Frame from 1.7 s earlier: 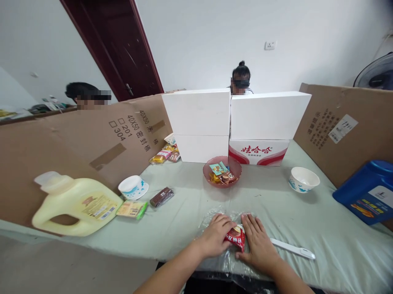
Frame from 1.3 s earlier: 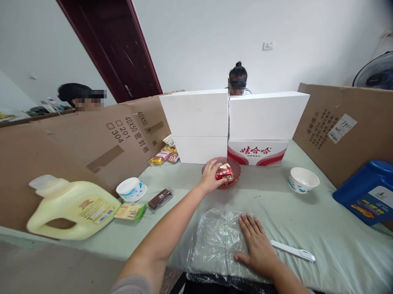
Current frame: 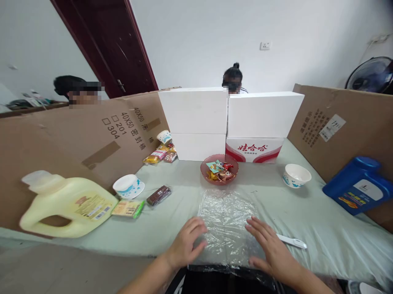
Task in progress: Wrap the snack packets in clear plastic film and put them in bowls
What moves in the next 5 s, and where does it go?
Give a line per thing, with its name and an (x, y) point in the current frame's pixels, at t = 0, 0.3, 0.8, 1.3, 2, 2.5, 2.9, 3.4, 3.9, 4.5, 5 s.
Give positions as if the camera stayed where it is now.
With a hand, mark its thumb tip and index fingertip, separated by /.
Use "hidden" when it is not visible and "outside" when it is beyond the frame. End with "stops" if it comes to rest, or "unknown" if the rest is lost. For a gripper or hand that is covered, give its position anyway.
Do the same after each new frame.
clear plastic film: (226, 229) (229, 233) (226, 223) (226, 220) (226, 219) (225, 219) (224, 219) (223, 221) (223, 224) (225, 221) (221, 221)
left hand: (205, 241)/(209, 232) (192, 265)/(200, 267) (200, 213)/(202, 211) (202, 205)/(199, 206) (208, 203)/(207, 202) (223, 224)/(223, 204) (194, 239)/(198, 227) (189, 231)/(191, 234) (197, 213)/(199, 209) (213, 219)/(213, 217) (211, 224)/(206, 207)
right hand: (250, 257)/(244, 226) (268, 282)/(257, 276) (254, 216)/(254, 206) (255, 216)/(254, 205) (246, 214)/(244, 206) (228, 230)/(229, 208) (250, 251)/(245, 235) (256, 240)/(252, 240) (252, 220)/(251, 219) (241, 220)/(239, 214) (234, 236)/(233, 217)

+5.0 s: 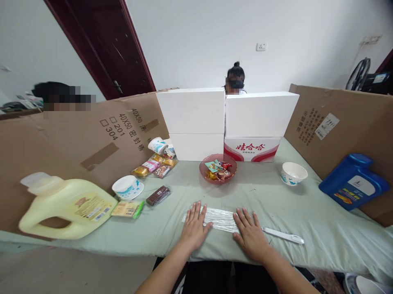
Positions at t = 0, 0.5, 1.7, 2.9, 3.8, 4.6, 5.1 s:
clear plastic film: (220, 219) (223, 227) (229, 223) (228, 226) (235, 226) stops
left hand: (210, 222)/(206, 205) (215, 225)/(216, 216) (223, 243)/(233, 242) (230, 252)/(233, 247) (226, 230)/(229, 222) (231, 217)/(228, 216) (236, 233)/(239, 224)
right hand: (233, 233)/(232, 214) (251, 270)/(241, 248) (233, 213)/(233, 206) (229, 224)/(224, 210) (241, 234)/(238, 225) (242, 226)/(237, 218) (243, 228)/(238, 218)

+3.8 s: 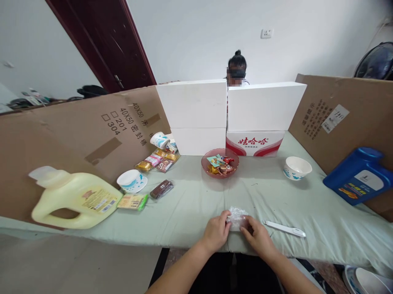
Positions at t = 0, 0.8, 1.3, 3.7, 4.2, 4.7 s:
left hand: (228, 223)/(231, 215) (232, 211)/(230, 210) (238, 226)/(241, 218) unknown
right hand: (243, 227)/(240, 219) (243, 220)/(238, 212) (244, 221)/(240, 212) (279, 205)/(275, 203) (258, 241)/(253, 234) (256, 242)/(254, 236)

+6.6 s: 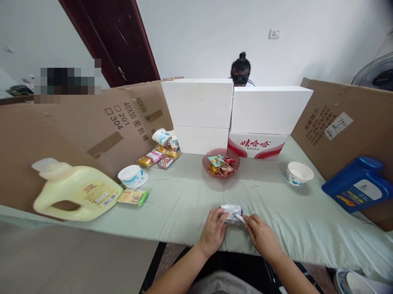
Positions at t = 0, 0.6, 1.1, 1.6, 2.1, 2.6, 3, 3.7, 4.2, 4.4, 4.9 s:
dark brown snack packet: (232, 215) (232, 214) (232, 214) (227, 216) (229, 223) (235, 223) (231, 222) (228, 225) (234, 227) (234, 227) (222, 193)
clear plastic film: (232, 214) (232, 212) (235, 212) (232, 215) (226, 219) (232, 216) (228, 213) (222, 225) (229, 226) (231, 226) (220, 228)
white utility knife: (244, 222) (237, 216) (286, 234) stops
left hand: (223, 223)/(231, 214) (224, 223)/(231, 218) (225, 217)/(228, 218) (213, 217)/(209, 211) (211, 211)/(206, 215) (226, 230)/(234, 228) (222, 215)/(223, 205) (217, 256)/(217, 258) (230, 237)/(234, 223) (233, 240)/(236, 218) (229, 199)/(224, 188)
right hand: (248, 224)/(242, 217) (242, 219)/(237, 216) (250, 223)/(252, 203) (256, 220)/(252, 213) (244, 213)/(240, 214) (245, 200)/(242, 200) (244, 204)/(238, 202) (237, 219)/(233, 215) (247, 271)/(246, 251) (245, 248)/(245, 245) (240, 223)/(234, 213)

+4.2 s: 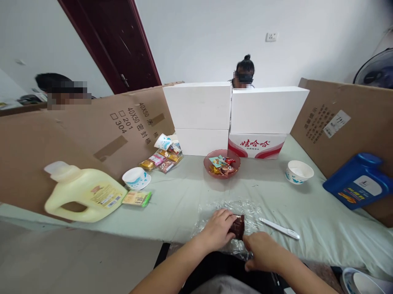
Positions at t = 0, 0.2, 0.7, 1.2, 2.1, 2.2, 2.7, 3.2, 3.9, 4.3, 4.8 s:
dark brown snack packet: (236, 226) (236, 227) (223, 193) (211, 159) stops
clear plastic film: (230, 225) (233, 225) (222, 227) (222, 222) (228, 222) (227, 223) (227, 224) (228, 221) (230, 213) stops
left hand: (232, 235)/(235, 221) (235, 238)/(237, 217) (230, 198)/(225, 188) (227, 176)/(229, 171) (221, 214)/(224, 203) (215, 214)/(218, 210) (191, 248)/(201, 246) (199, 215)/(200, 223) (203, 204)/(202, 208) (203, 205)/(201, 208) (202, 205)/(201, 203)
right hand: (249, 269)/(248, 250) (247, 246)/(246, 244) (242, 222)/(236, 212) (242, 222)/(236, 212) (236, 216)/(236, 200) (239, 218)/(238, 203) (268, 266)/(249, 244) (258, 240)/(252, 231) (257, 215)/(256, 205) stops

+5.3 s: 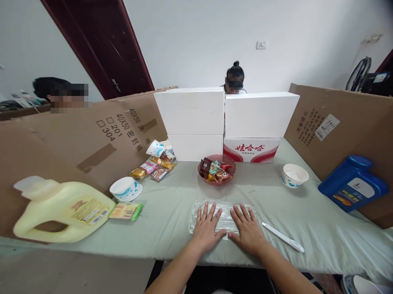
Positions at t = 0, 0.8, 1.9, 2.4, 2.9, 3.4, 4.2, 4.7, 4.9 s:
clear plastic film: (225, 220) (224, 219) (224, 217) (223, 217) (223, 217) (225, 225) (227, 230) stops
left hand: (225, 231)/(222, 209) (191, 235)/(197, 232) (196, 210)/(195, 211) (223, 231)/(224, 213) (202, 224)/(201, 211) (245, 262)/(249, 255) (220, 226)/(221, 222) stops
right hand: (229, 234)/(230, 211) (257, 235)/(253, 235) (251, 213)/(250, 212) (229, 233)/(227, 215) (250, 222)/(248, 209) (256, 242)/(248, 230) (237, 246)/(236, 247) (238, 251)/(239, 246) (236, 264)/(228, 243)

